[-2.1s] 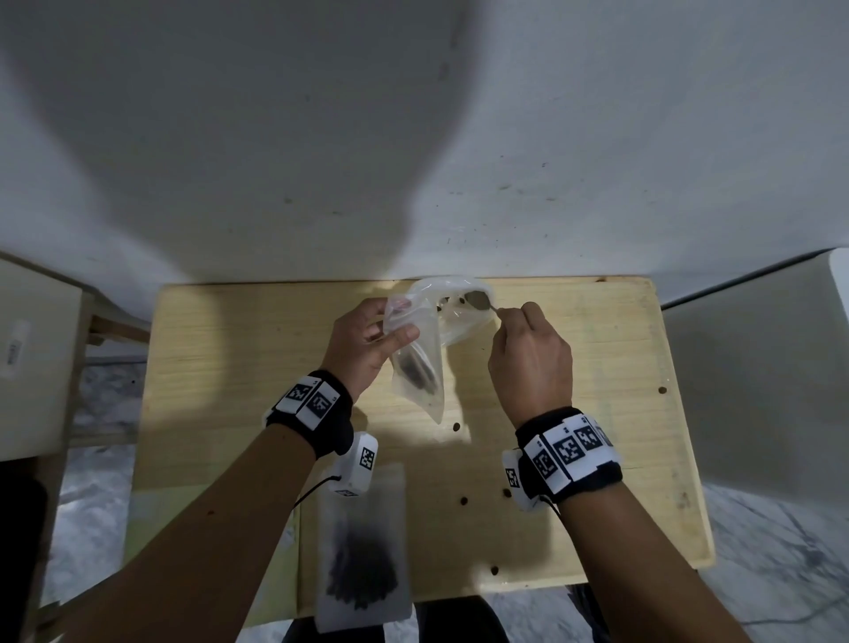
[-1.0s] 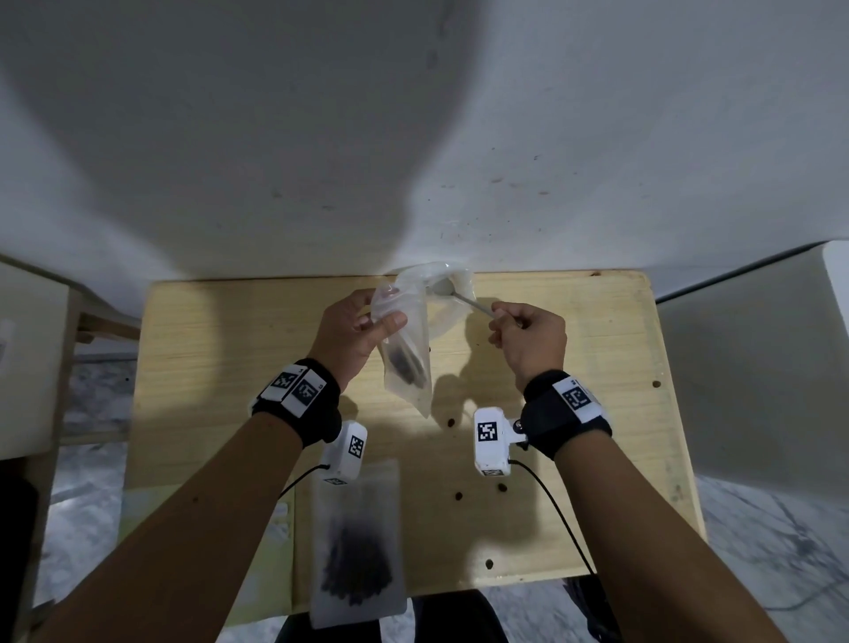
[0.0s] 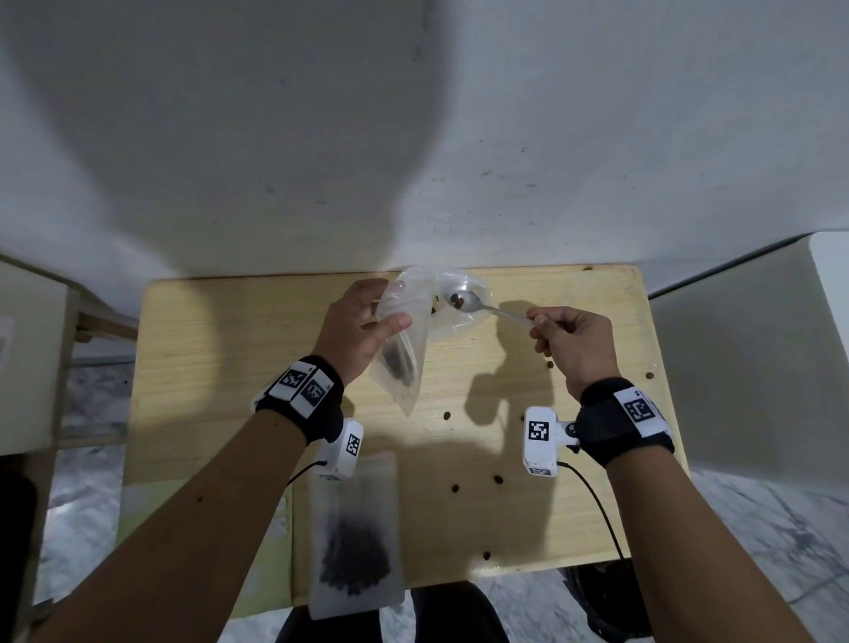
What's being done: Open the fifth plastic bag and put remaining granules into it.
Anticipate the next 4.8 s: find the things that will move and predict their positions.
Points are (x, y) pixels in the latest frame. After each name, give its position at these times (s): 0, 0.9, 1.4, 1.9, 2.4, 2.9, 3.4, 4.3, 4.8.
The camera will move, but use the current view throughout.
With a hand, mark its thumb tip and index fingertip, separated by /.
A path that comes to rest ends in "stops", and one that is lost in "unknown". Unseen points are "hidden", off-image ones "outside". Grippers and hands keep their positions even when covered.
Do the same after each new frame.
metal spoon: (501, 313) (488, 295) (485, 287) (482, 293) (466, 301) (490, 305) (478, 287) (460, 305) (470, 299)
left hand: (407, 319)/(400, 288) (391, 317)/(387, 291) (394, 321)/(390, 294) (398, 320)/(395, 293) (390, 322)/(388, 294) (395, 317)/(391, 290) (390, 320)/(391, 292) (389, 305)/(389, 297) (384, 309)/(387, 302)
right hand: (544, 321)/(531, 318) (522, 299)/(511, 289) (516, 309)/(501, 291) (511, 311)/(498, 299) (497, 318)/(488, 313) (528, 310)/(515, 305) (512, 298)/(498, 287) (491, 306)/(480, 300) (509, 311)/(491, 296)

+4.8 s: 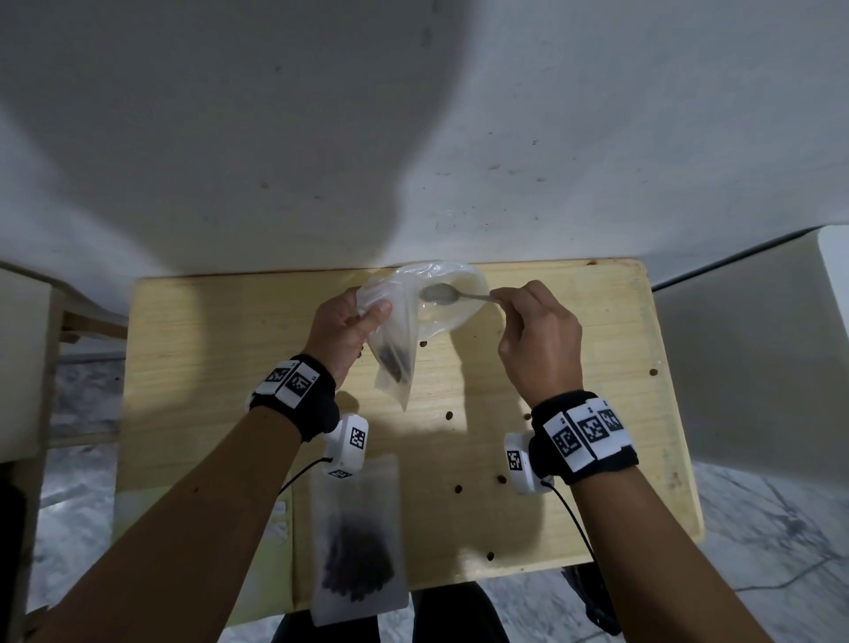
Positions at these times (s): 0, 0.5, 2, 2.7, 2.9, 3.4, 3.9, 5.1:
metal spoon: (474, 297) (477, 284) (450, 287) (456, 310) (468, 309) (479, 306) (472, 311) (466, 317)
left hand: (385, 308)/(388, 300) (390, 300)/(391, 300) (384, 300)/(386, 296) (378, 303)/(381, 311) (379, 298)/(384, 295) (385, 300)/(390, 297) (388, 297)/(395, 296) (395, 293)/(399, 284)
right hand: (515, 309)/(496, 295) (513, 314)/(488, 289) (480, 294)/(467, 287) (488, 319)/(476, 316) (505, 321)/(493, 316) (520, 306)/(504, 304) (511, 309)/(496, 302) (499, 321)/(485, 319)

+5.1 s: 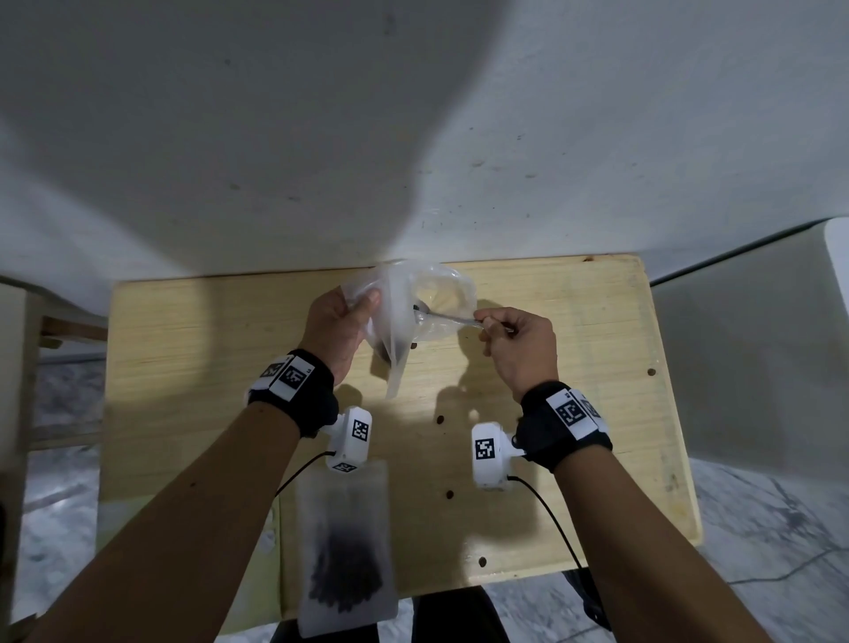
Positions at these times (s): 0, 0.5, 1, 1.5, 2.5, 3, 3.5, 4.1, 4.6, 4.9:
translucent zip bag with a small amount of granules: (389, 327) (384, 331) (382, 332) (379, 342) (377, 330) stops
metal spoon: (456, 318) (467, 323) (458, 318) (455, 304) (465, 315) (474, 311) (459, 313) (445, 302) (466, 320) (470, 318)
left hand: (381, 295)/(386, 285) (370, 301)/(377, 293) (367, 301)/(379, 298) (370, 306)/(378, 311) (367, 297)/(372, 297) (361, 300)/(369, 293) (364, 303)/(372, 307) (361, 303)/(368, 301) (367, 303)/(368, 295) (369, 305)/(369, 297)
right hand: (491, 322)/(476, 320) (509, 329)/(494, 324) (502, 318)/(483, 313) (486, 316)/(468, 306) (506, 328)/(494, 320) (522, 324)/(507, 316) (501, 315)/(482, 310) (473, 316)/(461, 307) (506, 333)/(494, 325) (516, 331)/(502, 323)

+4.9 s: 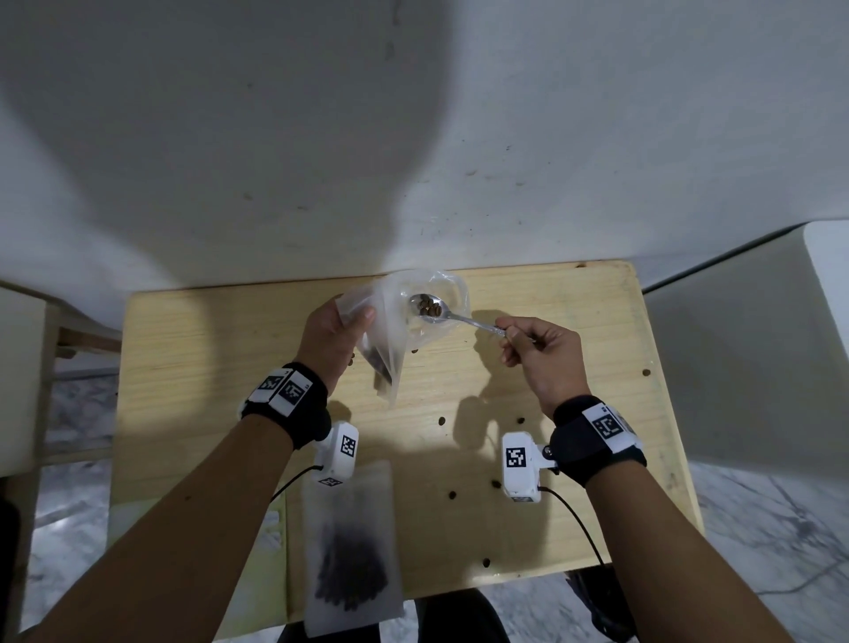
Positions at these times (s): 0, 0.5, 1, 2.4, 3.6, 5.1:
metal spoon: (468, 321) (479, 318) (463, 316) (465, 321) (450, 323) (470, 326)
right hand: (512, 333)/(499, 325) (523, 324)/(508, 320) (498, 321)/(480, 316) (509, 323)/(493, 318) (482, 332)/(467, 327) (510, 330)/(494, 331)

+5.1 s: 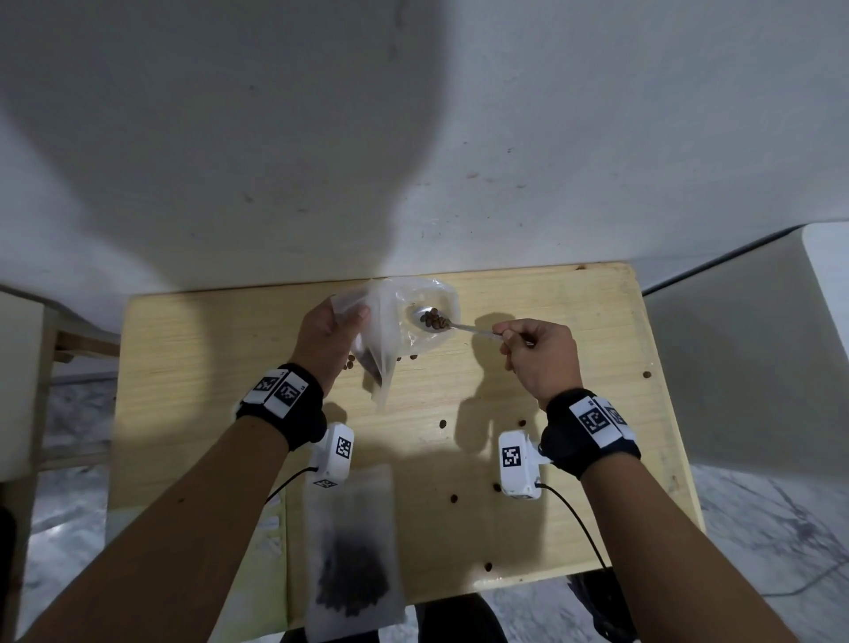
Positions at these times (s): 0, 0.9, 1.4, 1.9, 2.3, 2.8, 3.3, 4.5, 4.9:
translucent zip bag with a small amount of granules: (375, 339) (383, 350) (383, 343) (396, 348) (372, 337) (378, 333) (382, 338) (378, 341) (408, 360)
metal spoon: (471, 329) (455, 312) (464, 333) (464, 315) (461, 311) (450, 328) (472, 330) (489, 302) (504, 275)
left hand: (366, 306)/(369, 306) (374, 320)/(378, 309) (373, 316)/(370, 304) (385, 321)/(384, 310) (362, 304)/(366, 297) (364, 303)/(370, 291) (373, 309)/(372, 301) (369, 316)/(342, 292) (419, 324)/(380, 288)
right hand: (511, 333)/(495, 333) (486, 328)/(470, 313) (499, 346)/(487, 338) (495, 326)/(479, 315) (496, 322)/(482, 312) (482, 339)/(466, 332) (510, 340)/(495, 335) (541, 304)/(521, 303) (581, 260)/(551, 262)

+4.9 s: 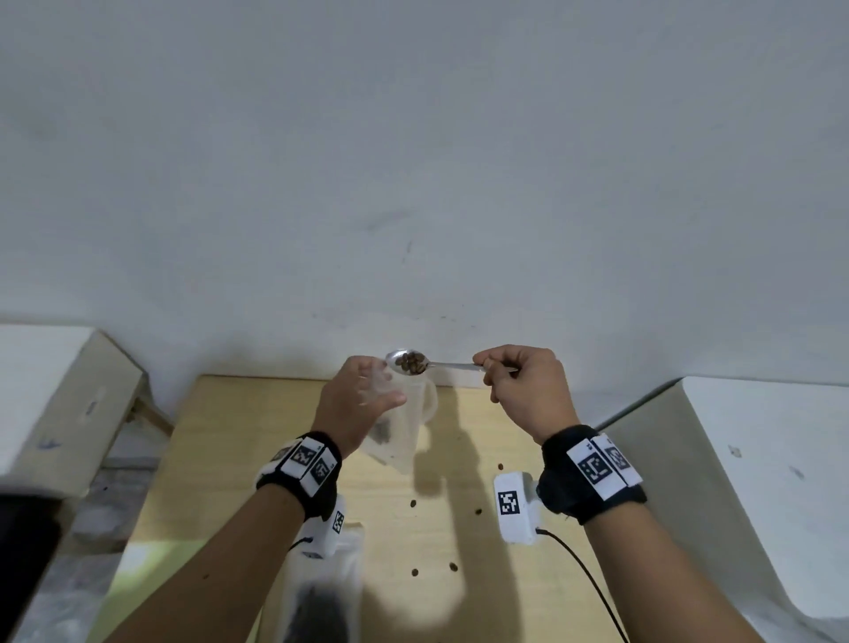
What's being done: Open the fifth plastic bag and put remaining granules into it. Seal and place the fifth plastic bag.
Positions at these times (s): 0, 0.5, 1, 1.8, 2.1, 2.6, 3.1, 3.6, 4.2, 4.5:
translucent zip bag with a small amount of granules: (393, 419) (420, 407) (395, 421) (382, 459) (377, 459) (374, 447) (364, 410) (303, 399) (264, 431) (237, 425)
metal spoon: (451, 365) (480, 336) (506, 408) (440, 427) (438, 423) (434, 438) stops
left hand: (403, 395)/(382, 371) (433, 379)/(408, 347) (399, 404)/(360, 382) (387, 446)/(354, 428) (382, 450)/(349, 430) (385, 435)/(352, 411) (359, 379)/(338, 350) (289, 328)/(268, 327) (263, 340)/(266, 326) (244, 338)/(252, 330)
right hand: (494, 362)/(478, 361) (536, 339)/(513, 328) (523, 431)/(524, 424) (447, 445)/(448, 453) (439, 445)/(447, 460) (436, 425)/(443, 429) (404, 362)/(407, 366) (363, 324)/(362, 333) (289, 343)/(303, 339) (259, 346)/(275, 342)

